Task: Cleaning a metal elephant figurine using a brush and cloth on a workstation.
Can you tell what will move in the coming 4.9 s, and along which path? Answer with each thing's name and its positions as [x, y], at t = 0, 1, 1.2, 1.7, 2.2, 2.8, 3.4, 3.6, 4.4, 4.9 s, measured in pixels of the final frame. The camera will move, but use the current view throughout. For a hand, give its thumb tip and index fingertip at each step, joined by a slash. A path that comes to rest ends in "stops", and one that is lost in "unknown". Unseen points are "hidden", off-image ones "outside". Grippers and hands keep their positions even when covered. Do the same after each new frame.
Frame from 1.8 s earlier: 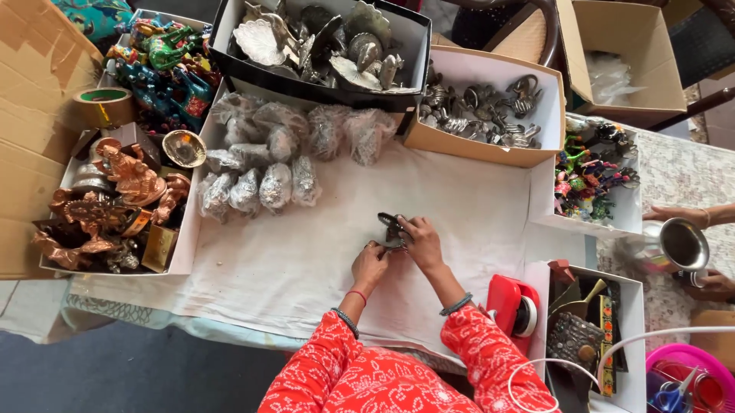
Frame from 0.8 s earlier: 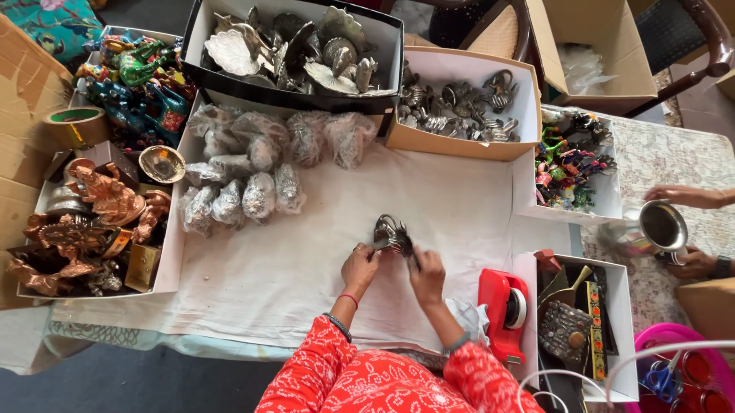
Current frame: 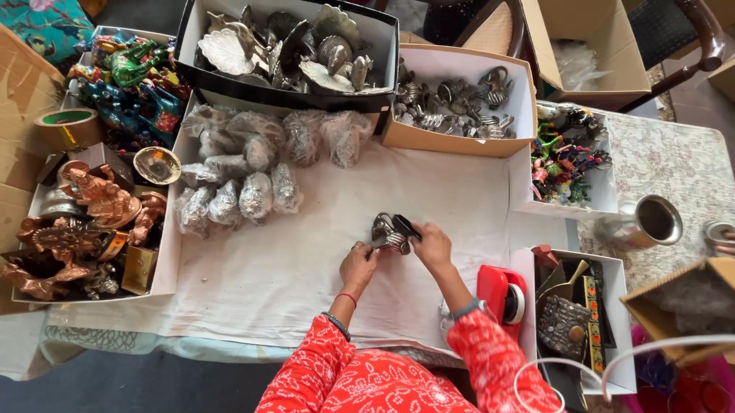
silver metal elephant figurine: [388, 233] [389, 234] [391, 233] [377, 237] [377, 239] [361, 234] [381, 241] [383, 237] [375, 241] [380, 228]
black brush: [407, 227] [415, 246] [425, 245] [393, 239] [395, 241] [381, 245] [397, 231] [413, 235] [397, 237] [406, 223]
left hand: [379, 250]/[374, 250] [377, 249]/[373, 250] [380, 247]/[376, 246] [371, 230]/[372, 239] [367, 225]/[376, 229] [347, 230]/[362, 228] [373, 234]/[379, 238] [378, 233]/[381, 237] [368, 233]/[378, 238] [382, 233]/[381, 229]
right hand: [410, 238]/[412, 223] [414, 256]/[414, 240] [424, 252]/[429, 247] [393, 246]/[400, 235] [395, 249]/[404, 239] [380, 252]/[390, 247] [394, 240]/[404, 231] [412, 242]/[420, 232] [398, 250]/[403, 236] [409, 230]/[410, 226]

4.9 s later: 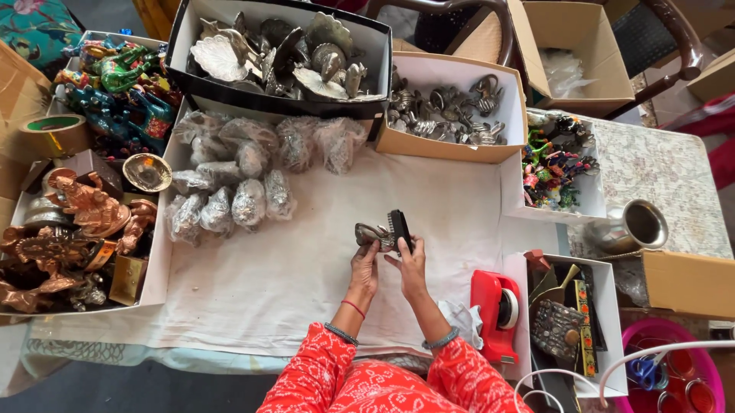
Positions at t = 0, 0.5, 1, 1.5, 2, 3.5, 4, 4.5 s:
silver metal elephant figurine: [374, 236] [354, 245] [368, 241] [368, 241] [372, 238] [383, 250] [385, 256] [383, 256]
black brush: [400, 231] [368, 237] [390, 255] [380, 257] [371, 251] [412, 243] [400, 260] [380, 259]
left hand: [376, 241]/[375, 237] [355, 248]/[335, 221] [370, 254]/[361, 239] [370, 255]/[362, 243] [368, 254]/[363, 246] [373, 267]/[372, 249] [373, 268]/[377, 253] [373, 269]/[377, 252]
right hand: [403, 238]/[404, 234] [369, 246]/[379, 234] [391, 265]/[405, 246] [382, 271]/[388, 247] [378, 267]/[375, 245] [408, 253]/[409, 240] [400, 273]/[406, 251] [389, 274]/[388, 249]

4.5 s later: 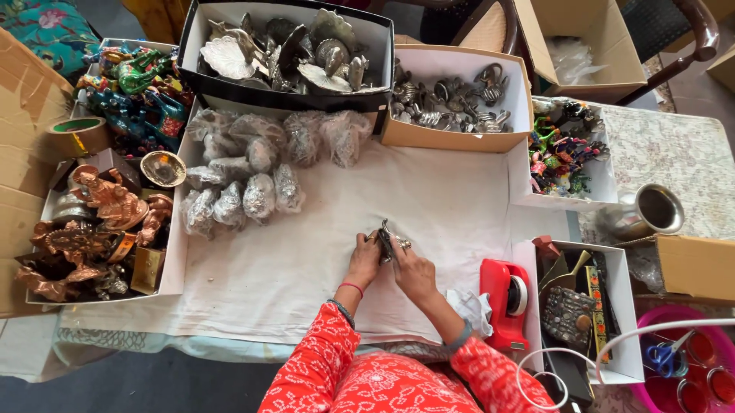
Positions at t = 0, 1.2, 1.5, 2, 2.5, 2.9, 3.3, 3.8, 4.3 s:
silver metal elephant figurine: [389, 242] [380, 232] [383, 231] [385, 240] [388, 240] [393, 240] [384, 232] stops
black brush: [386, 243] [397, 232] [411, 238] [394, 234] [398, 232] [402, 227] [407, 224] [395, 228] [391, 226]
right hand: [395, 258]/[393, 233] [402, 246]/[405, 221] [411, 253]/[417, 229] [400, 249]/[402, 224] [402, 244]/[406, 222] [409, 231]/[408, 220] [410, 231]/[405, 222] [395, 236]/[396, 225] [400, 243]/[402, 219]

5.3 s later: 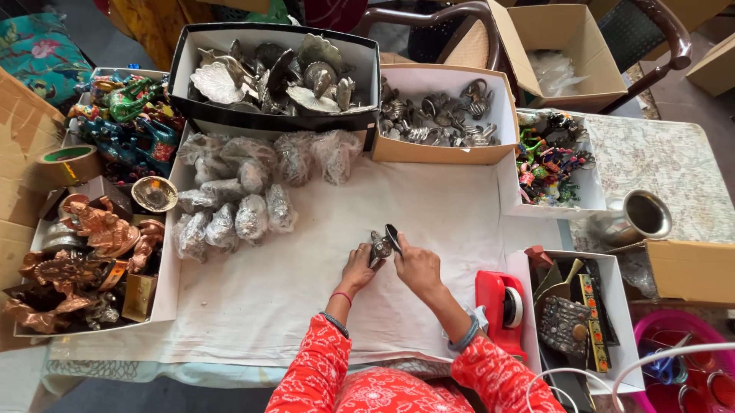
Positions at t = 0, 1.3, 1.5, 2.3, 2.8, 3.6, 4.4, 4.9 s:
black brush: [393, 239] [388, 252] [376, 249] [397, 239] [412, 244] [395, 239] [398, 265] [393, 261]
left hand: [385, 261]/[374, 248] [384, 256]/[373, 250] [381, 255]/[372, 250] [389, 249]/[376, 243] [389, 252]/[375, 249] [385, 265]/[377, 224] [382, 265]/[367, 248] [381, 260]/[374, 239]
right hand: [397, 256]/[400, 234] [394, 267]/[398, 242] [381, 267]/[384, 240] [397, 254]/[406, 230] [407, 256]/[416, 244] [395, 249]/[406, 239] [394, 275]/[407, 260] [390, 273]/[398, 257]

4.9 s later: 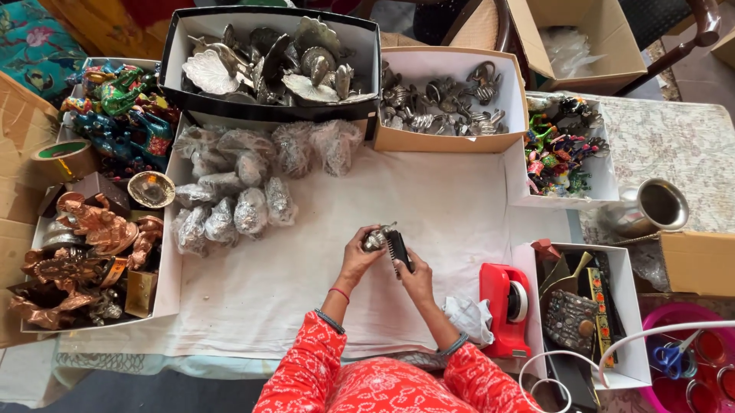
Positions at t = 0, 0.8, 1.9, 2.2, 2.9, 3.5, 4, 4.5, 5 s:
black brush: [399, 250] [399, 237] [391, 232] [395, 239] [424, 239] [390, 263] [396, 244] [414, 239] [425, 247]
left hand: [386, 250]/[379, 228] [389, 247]/[373, 223] [379, 238]/[369, 226] [377, 245]/[371, 233] [369, 243]/[370, 235] [364, 241]/[367, 239] [377, 250]/[369, 243] [371, 252]/[367, 242] [362, 247]/[369, 241]
right hand: [395, 263]/[404, 246] [402, 250]/[408, 228] [398, 242]/[400, 231] [398, 248]/[410, 229] [421, 250]/[432, 236] [393, 277]/[401, 253] [393, 258]/[407, 236] [411, 249]/[420, 234] [422, 259]/[429, 239]

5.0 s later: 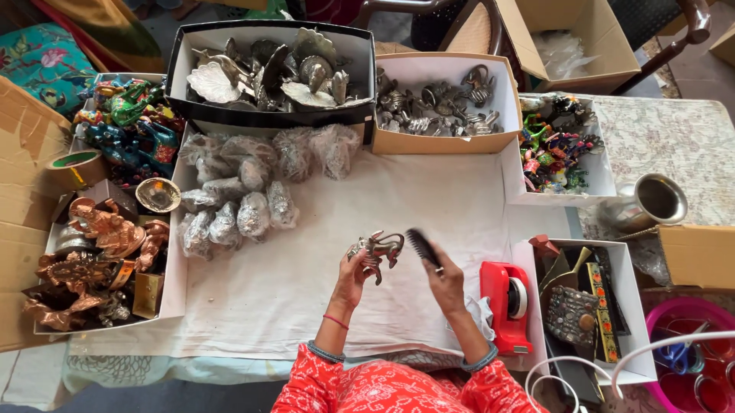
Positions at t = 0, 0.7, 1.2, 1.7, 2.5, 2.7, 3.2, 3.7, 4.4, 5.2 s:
silver metal elephant figurine: [377, 250] [364, 258] [365, 260] [366, 265] [364, 258] [360, 254] [362, 257] [355, 261] [367, 267] [363, 261]
black brush: [424, 249] [389, 280] [387, 279] [382, 262] [388, 260] [377, 281] [383, 276] [381, 280] [381, 268] [383, 241]
left hand: [362, 249]/[368, 244] [346, 234]/[370, 240] [348, 235]/[359, 239] [347, 238]/[363, 243] [341, 237]/[366, 238] [332, 243]/[359, 245] [335, 250]/[360, 247] [336, 238]/[364, 235] [346, 236]/[378, 239] [344, 232]/[369, 231]
right hand: [421, 261]/[428, 240] [396, 290]/[399, 270] [388, 291]/[392, 273] [385, 273]/[390, 254] [389, 269]/[394, 250] [379, 294]/[385, 276] [380, 288]/[390, 273] [384, 291]/[389, 271] [383, 283]/[389, 262] [381, 252]/[389, 235]

